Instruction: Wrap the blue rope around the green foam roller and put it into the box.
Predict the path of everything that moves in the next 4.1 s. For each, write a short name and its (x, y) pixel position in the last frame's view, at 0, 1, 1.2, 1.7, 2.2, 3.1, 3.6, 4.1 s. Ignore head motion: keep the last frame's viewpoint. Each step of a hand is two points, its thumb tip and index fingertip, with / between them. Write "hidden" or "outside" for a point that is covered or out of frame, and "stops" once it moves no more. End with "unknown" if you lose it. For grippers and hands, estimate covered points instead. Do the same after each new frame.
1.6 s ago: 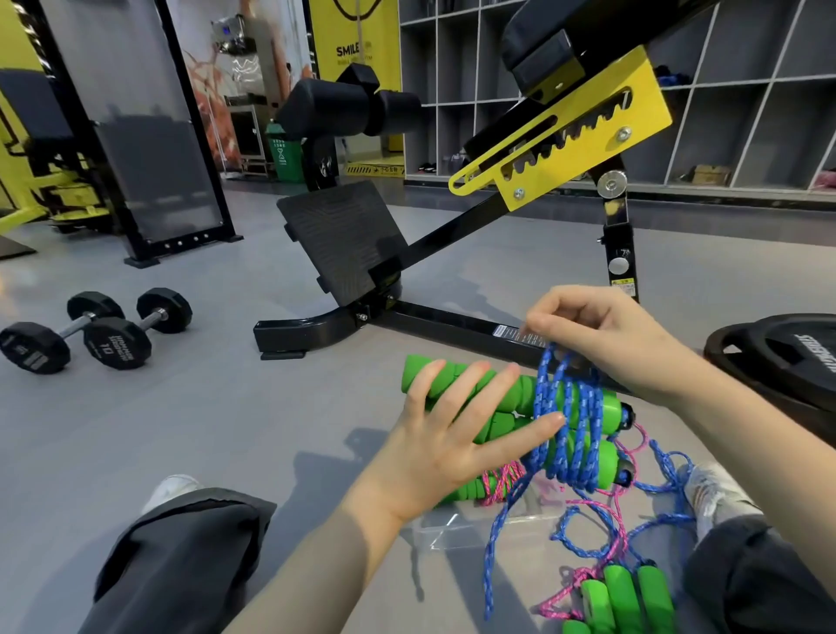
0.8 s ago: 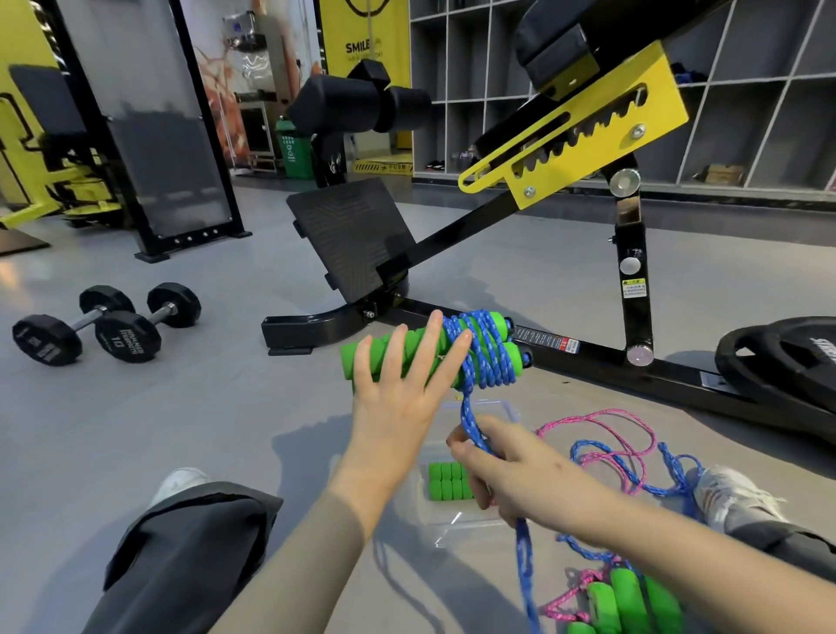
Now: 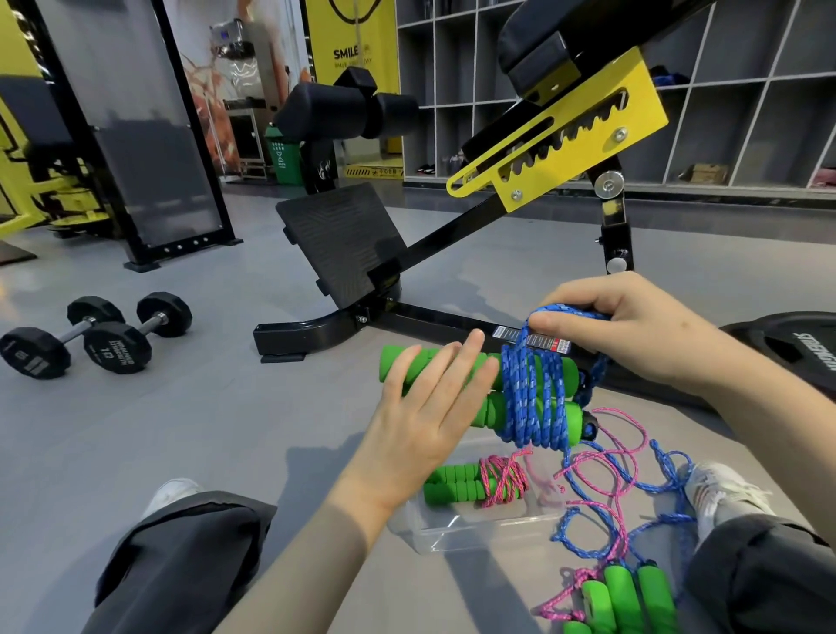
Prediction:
blue jump rope with green foam handles: (494, 390) (444, 360) (426, 361) (438, 369) (465, 377) (458, 376) (469, 395) (467, 395)
left hand: (453, 378)/(487, 351) (411, 368)/(443, 319) (398, 366)/(430, 318) (407, 380)/(445, 331) (457, 376)/(507, 362) (457, 373)/(504, 363) (468, 392)/(512, 382) (484, 403)/(512, 379)
right hand: (534, 322)/(531, 344) (473, 406)/(458, 434) (453, 421)/(475, 448) (497, 365)/(493, 368) (500, 344)/(489, 329) (500, 336)/(527, 365) (507, 356)/(518, 375) (516, 370)/(519, 365)

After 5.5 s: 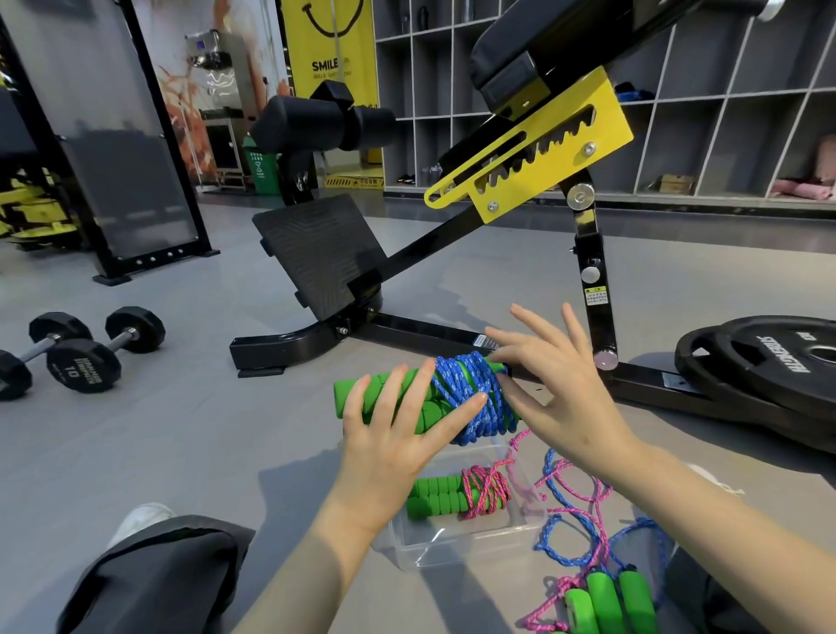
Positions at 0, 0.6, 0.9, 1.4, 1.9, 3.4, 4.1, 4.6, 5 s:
blue jump rope with green foam handles: (431, 399) (425, 465) (330, 488) (302, 498) (324, 495) (406, 537) stops
clear plastic box: (465, 512) (465, 512) (447, 500) (449, 507) (410, 562) stops
bundled pink jump rope with green handles: (457, 494) (457, 494) (457, 494) (445, 496) (401, 561) (419, 597) (419, 597) (410, 599) (418, 596)
left hand: (400, 402)/(468, 378) (407, 455)/(449, 439) (308, 489)/(352, 463) (269, 506)/(316, 470) (286, 506)/(338, 468) (394, 601)/(409, 542) (400, 540)/(405, 510) (382, 560)/(392, 543) (377, 550)/(392, 529)
right hand: (501, 372)/(488, 366) (479, 500)/(468, 435) (416, 480)/(423, 457) (400, 544)/(391, 497) (492, 580)/(448, 578) (447, 539)/(422, 496) (457, 562)/(438, 536) (393, 611)/(387, 601) outside/(384, 633)

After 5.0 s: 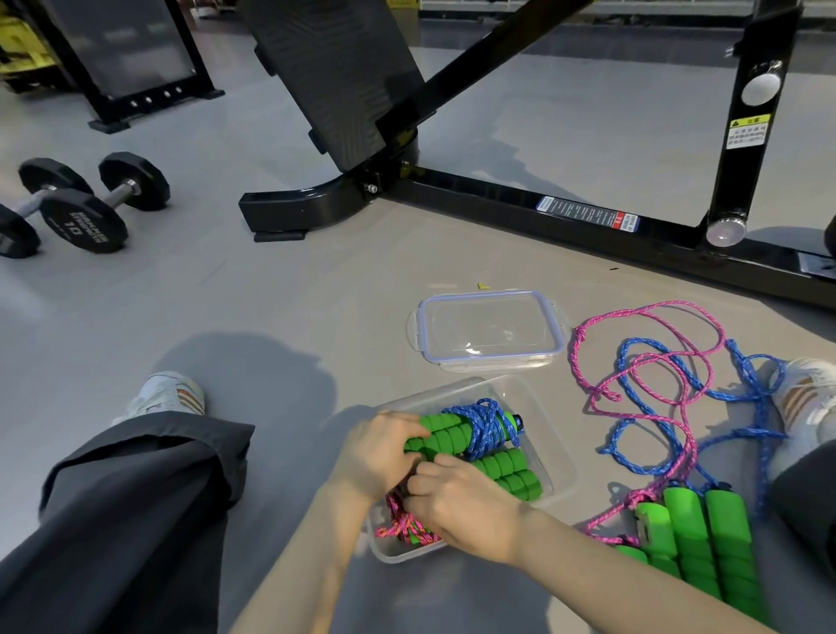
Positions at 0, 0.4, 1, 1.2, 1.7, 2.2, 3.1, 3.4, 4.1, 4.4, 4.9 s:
blue jump rope with green foam handles: (451, 433) (449, 436) (437, 438) (437, 443) (438, 440) (441, 444) (471, 458) stops
clear plastic box: (464, 468) (464, 468) (464, 468) (464, 468) (464, 468) (464, 468) (462, 450) (464, 455) (464, 474) (456, 444) (455, 429)
bundled pink jump rope with green handles: (464, 494) (465, 495) (456, 500) (456, 500) (456, 500) (456, 500) (475, 470) (487, 473) (496, 436) (477, 423) (463, 405)
left hand: (417, 444)/(435, 421) (433, 458)/(433, 449) (443, 492)/(431, 429) (453, 502)/(434, 434) (424, 530)/(434, 432) (464, 521)/(444, 435) (440, 448)/(412, 456) (430, 457)/(409, 467) (425, 536)/(402, 494) (456, 511)/(412, 514) (474, 517)/(481, 451)
right hand: (429, 536)/(426, 531) (430, 518)/(421, 511) (461, 467)/(473, 404) (483, 466)/(476, 402) (475, 458)/(480, 402) (484, 476)/(480, 407) (598, 514)/(536, 477) (544, 419)/(564, 414) (492, 512)/(493, 472) (549, 522)/(525, 479) (554, 498)/(524, 426)

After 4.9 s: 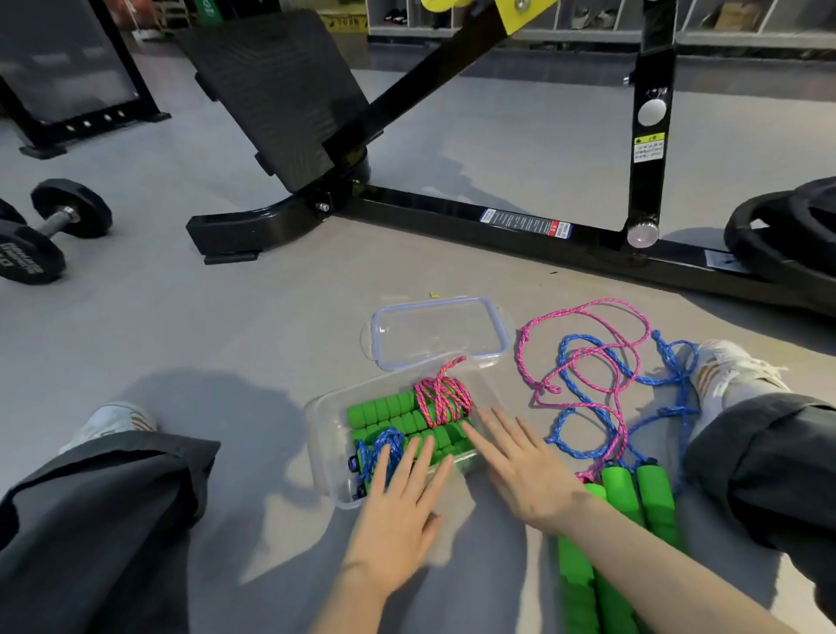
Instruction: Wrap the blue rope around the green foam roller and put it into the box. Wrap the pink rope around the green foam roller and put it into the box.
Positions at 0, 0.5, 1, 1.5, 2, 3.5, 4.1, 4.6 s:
pink jump rope with green foam handles: (585, 573) (585, 573) (623, 603) (550, 555) (490, 563) (471, 409) (424, 360) (453, 349)
left hand: (431, 517)/(433, 451) (462, 562)/(451, 470) (597, 598)/(569, 507) outside/(540, 605) outside/(468, 565) (378, 419)/(477, 335) (373, 361)/(454, 303) (383, 362)/(475, 305)
right hand: (505, 489)/(473, 424) (551, 487)/(508, 439) (645, 533)/(579, 478) (574, 538)/(541, 497) (552, 590)/(499, 505) (503, 423)/(495, 321) (474, 378)/(470, 282) (483, 381)/(477, 294)

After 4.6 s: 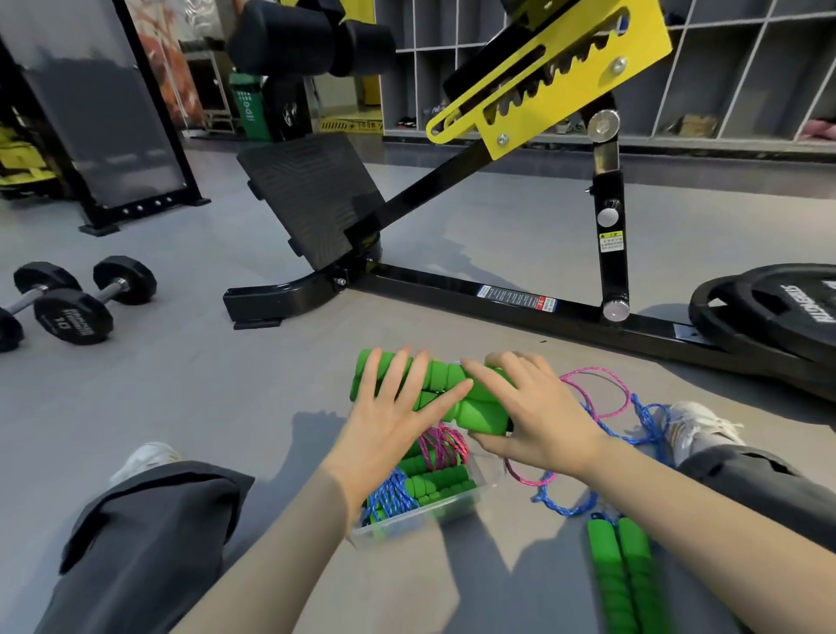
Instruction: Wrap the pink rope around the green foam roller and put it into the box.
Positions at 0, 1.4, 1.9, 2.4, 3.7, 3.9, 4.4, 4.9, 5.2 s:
pink jump rope with green foam handles: (441, 392) (330, 361) (312, 333) (330, 333) (391, 363) (420, 371) (405, 347) (352, 350) (390, 363)
left hand: (393, 410)/(463, 367) (269, 392)/(345, 320) (262, 361)/(329, 286) (248, 358)/(315, 293) (331, 374)/(409, 326) (361, 370)/(442, 335) (342, 356)/(413, 314) (317, 397)/(372, 316) (344, 386)/(411, 332)
right hand: (471, 428)/(465, 359) (570, 71)/(570, 78) outside (521, 366)/(495, 335) (429, 299)/(451, 318) (430, 281)/(443, 304) (454, 388)/(437, 427) (451, 442)/(462, 446) (451, 323)/(486, 351)

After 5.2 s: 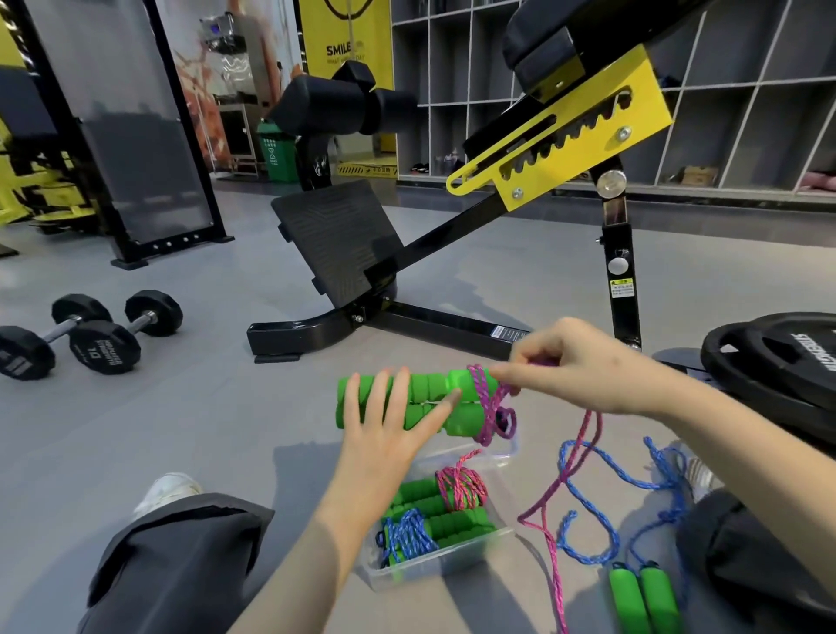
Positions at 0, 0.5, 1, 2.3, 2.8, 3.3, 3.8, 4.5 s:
pink jump rope with green foam handles: (425, 403) (485, 424) (455, 399) (494, 430) (464, 402) (419, 385) (424, 393) (484, 416)
left hand: (377, 424)/(441, 374) (433, 413)/(518, 401) (394, 413)/(481, 364) (437, 414)/(525, 400) (409, 401)/(485, 366) (369, 409)/(430, 344) (377, 429)/(419, 346) (427, 404)/(513, 388)
right hand: (485, 368)/(516, 395) (478, 345)/(497, 377) (483, 421)/(477, 459) (471, 337)/(484, 361) (483, 420)/(490, 444) (445, 480)/(459, 509) (470, 435)/(514, 455) (485, 327)/(492, 354)

